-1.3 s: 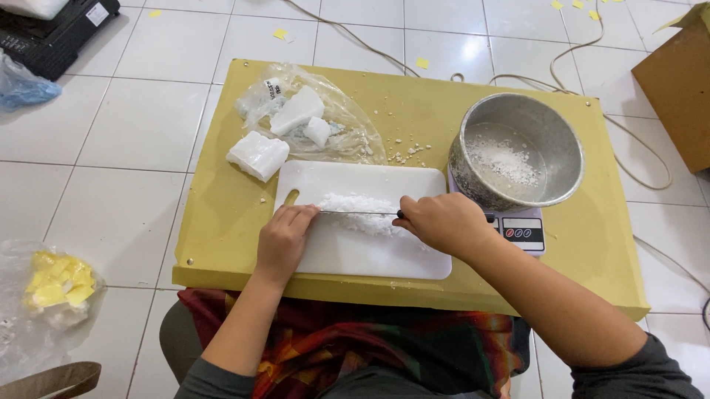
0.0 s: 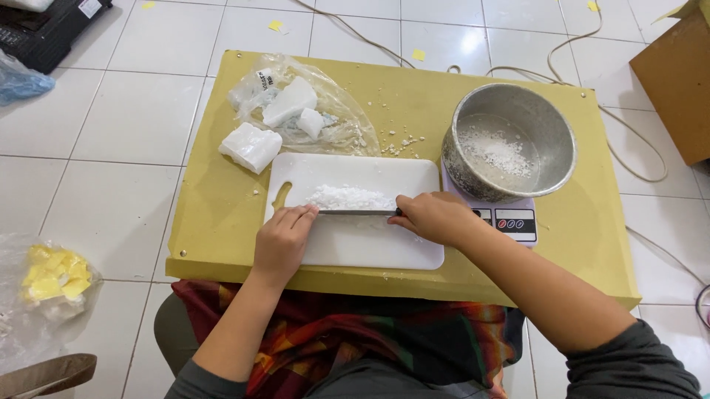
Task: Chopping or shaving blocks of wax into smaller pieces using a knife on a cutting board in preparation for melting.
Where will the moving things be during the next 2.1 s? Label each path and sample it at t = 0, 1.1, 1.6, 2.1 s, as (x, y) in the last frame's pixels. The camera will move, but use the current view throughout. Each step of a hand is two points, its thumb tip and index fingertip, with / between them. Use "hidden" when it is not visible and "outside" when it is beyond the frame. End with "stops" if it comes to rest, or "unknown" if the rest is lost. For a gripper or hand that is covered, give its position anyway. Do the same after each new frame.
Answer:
left hand: (311, 218)/(315, 213) (309, 222)/(311, 215) (309, 221)/(311, 213) (309, 204)/(312, 192)
right hand: (394, 223)/(412, 220) (392, 217)/(411, 210) (389, 224)/(407, 218) (382, 211)/(407, 207)

